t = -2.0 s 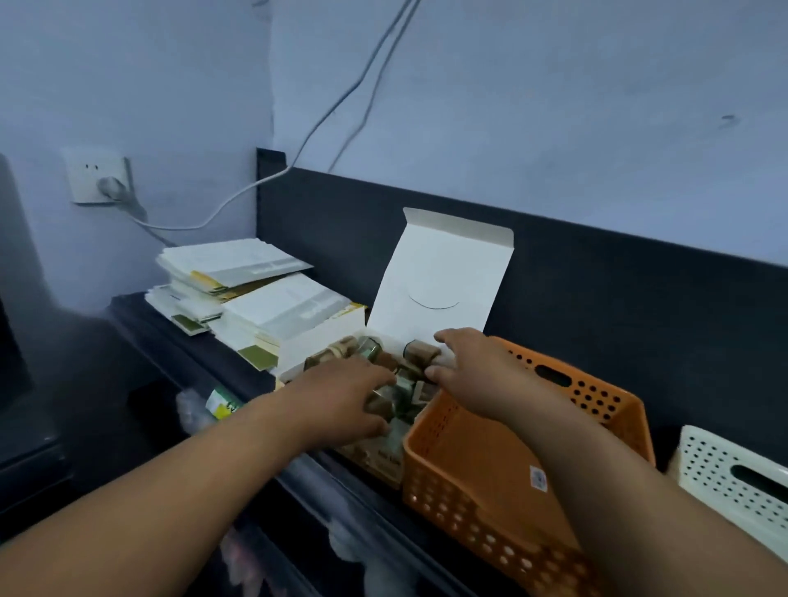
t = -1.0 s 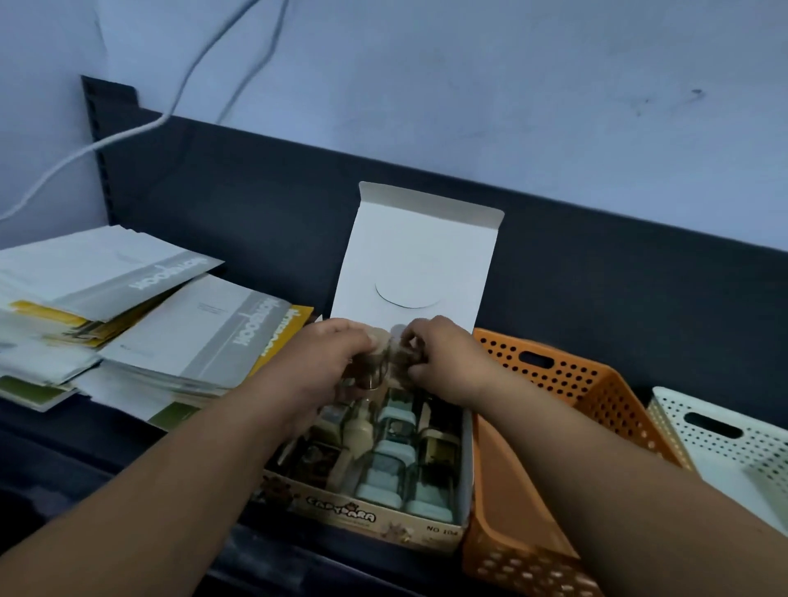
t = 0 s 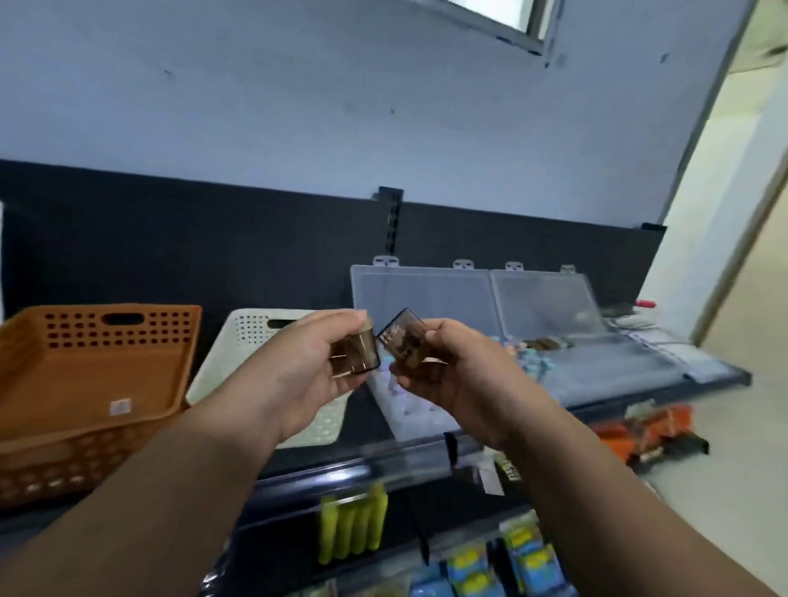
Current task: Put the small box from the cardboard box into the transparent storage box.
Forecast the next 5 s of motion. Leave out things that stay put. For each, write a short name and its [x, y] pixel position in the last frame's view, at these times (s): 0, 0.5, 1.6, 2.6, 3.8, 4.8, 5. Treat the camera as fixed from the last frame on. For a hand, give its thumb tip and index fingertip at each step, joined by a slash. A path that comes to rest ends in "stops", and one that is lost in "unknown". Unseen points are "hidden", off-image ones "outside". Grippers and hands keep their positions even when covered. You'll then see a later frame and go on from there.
small tan box: [357, 351] [613, 353] [589, 328] hidden hidden hidden hidden
small dark brown box: [404, 338] [666, 368] [612, 326] hidden hidden hidden hidden
left hand: [369, 317]/[376, 319] [643, 341]/[614, 332] [601, 328]/[599, 323] [566, 333]/[543, 301] outside outside outside
right hand: [424, 341]/[397, 332] [666, 368]/[662, 350] [614, 334]/[617, 326] [571, 328]/[548, 306] [53, 386]/[18, 336] outside outside

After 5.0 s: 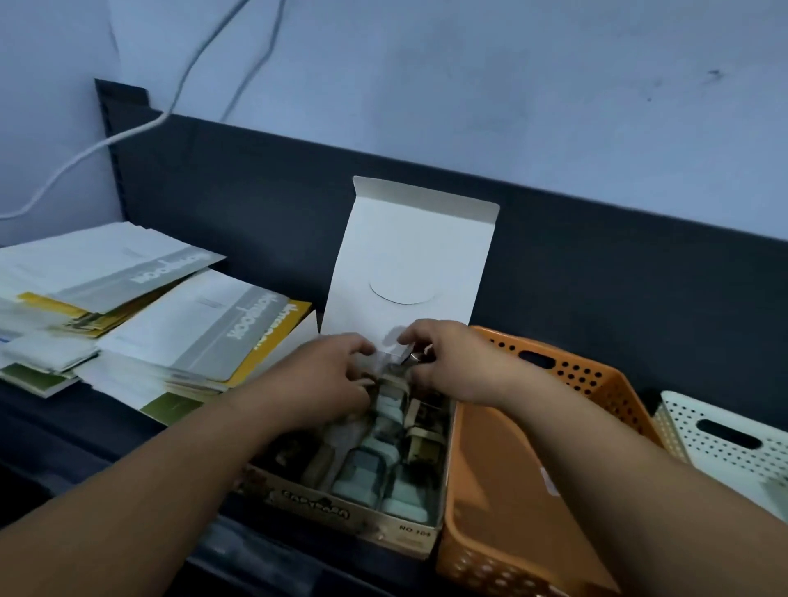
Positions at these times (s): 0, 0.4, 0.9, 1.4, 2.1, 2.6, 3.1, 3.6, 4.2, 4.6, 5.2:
small olive-beige box: [364, 384] [481, 371] outside hidden outside outside outside outside stops
small dark brown box: [416, 357] [540, 378] outside hidden hidden outside outside outside stops
left hand: [370, 391]/[382, 348] [472, 349]/[504, 351] outside unknown
right hand: [407, 368]/[396, 337] [535, 371]/[531, 347] outside unknown

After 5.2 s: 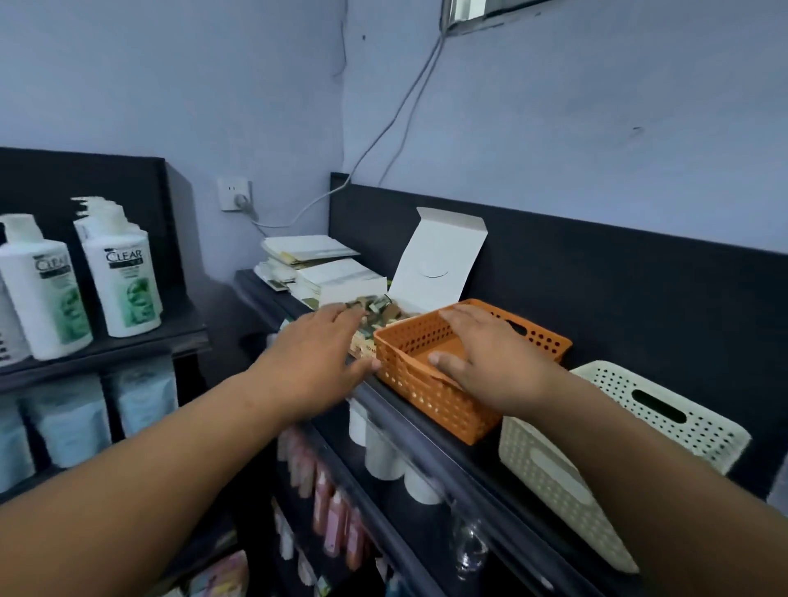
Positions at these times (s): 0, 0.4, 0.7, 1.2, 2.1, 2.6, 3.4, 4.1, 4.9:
small mint green box: hidden hidden hidden hidden [460, 284] outside hidden hidden hidden
small dark brown box: hidden hidden hidden [393, 308] [473, 287] outside hidden hidden hidden
left hand: [385, 355]/[369, 295] [373, 306]/[365, 276] [375, 296]/[380, 272] [378, 299]/[395, 302] [454, 262]/[476, 262] outside unknown
right hand: [425, 351]/[437, 303] [411, 308]/[422, 281] [399, 295]/[409, 276] [379, 313]/[390, 307] [470, 273]/[466, 269] outside unknown

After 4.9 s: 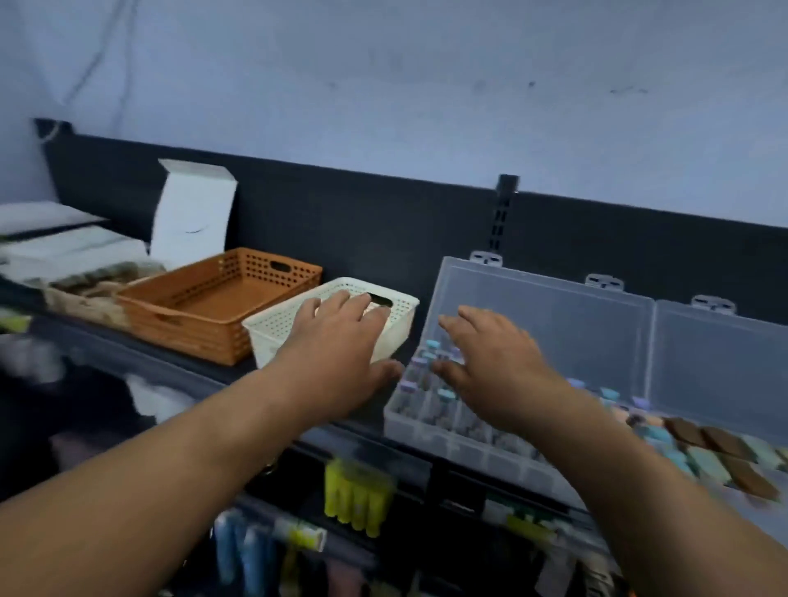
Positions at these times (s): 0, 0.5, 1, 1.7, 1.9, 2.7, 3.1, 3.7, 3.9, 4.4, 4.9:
small mint green box: hidden hidden hidden hidden [147, 280] [125, 255] [130, 227] [253, 270] [346, 331] [635, 412] outside
small tan box: hidden hidden hidden hidden [125, 244] [117, 240] [74, 197] [211, 266] [324, 359] [745, 512] outside
left hand: [410, 354]/[395, 296] [65, 307]/[54, 242] [46, 260]/[28, 218] [143, 279]/[155, 268] [146, 284]/[158, 273] [122, 263]/[134, 246] [125, 239]/[140, 217] [256, 279]/[274, 246] [350, 349]/[374, 299] [658, 444]/[668, 390] outside
right hand: [428, 353]/[437, 306] [122, 317]/[155, 261] [103, 264]/[116, 227] [163, 267]/[166, 257] [171, 273]/[172, 270] [168, 270]/[164, 262] [151, 238]/[155, 217] [284, 294]/[298, 266] [379, 371]/[411, 328] [744, 527]/[769, 465] outside

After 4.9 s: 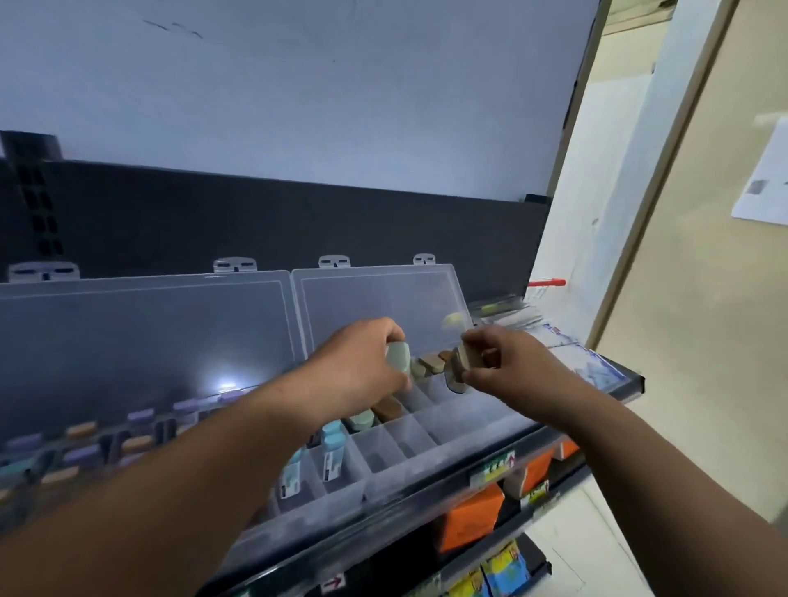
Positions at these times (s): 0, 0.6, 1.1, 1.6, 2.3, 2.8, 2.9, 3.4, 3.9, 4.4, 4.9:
small mint green box: [398, 363] [416, 381] [418, 400] stops
small tan box: [462, 366] [448, 377] [446, 385] [444, 393] stops
left hand: [412, 383]/[409, 349] [428, 390]/[416, 378] [411, 391]/[389, 370] outside unknown
right hand: [462, 375]/[457, 332] [445, 395]/[436, 383] [421, 377]/[405, 354] outside unknown

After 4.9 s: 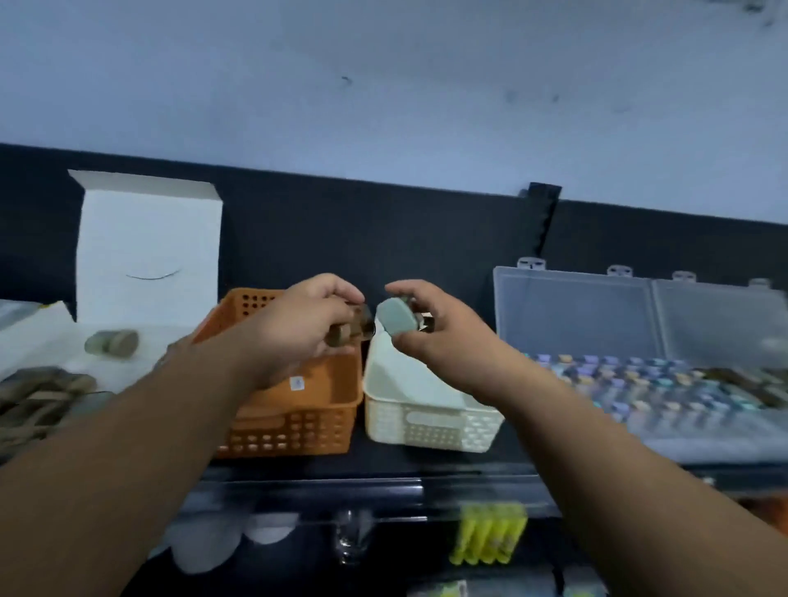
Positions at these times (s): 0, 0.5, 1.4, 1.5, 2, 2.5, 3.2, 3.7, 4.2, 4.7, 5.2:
small tan box: [351, 325] [746, 412] outside outside outside outside outside hidden hidden hidden hidden
small mint green box: [400, 316] [778, 421] outside outside outside outside hidden hidden hidden hidden hidden
left hand: [354, 312]/[369, 301] [769, 439]/[765, 394] outside outside outside outside outside/[737, 359] outside/[537, 512] [211, 491]/[65, 410] [91, 374]/[56, 339] [96, 358]/[109, 349]
right hand: [394, 336]/[384, 287] [778, 452]/[775, 400] outside outside outside outside outside/[739, 360] [658, 560]/[571, 430] [283, 431]/[244, 342] [135, 348]/[132, 299] [106, 339]/[116, 313]

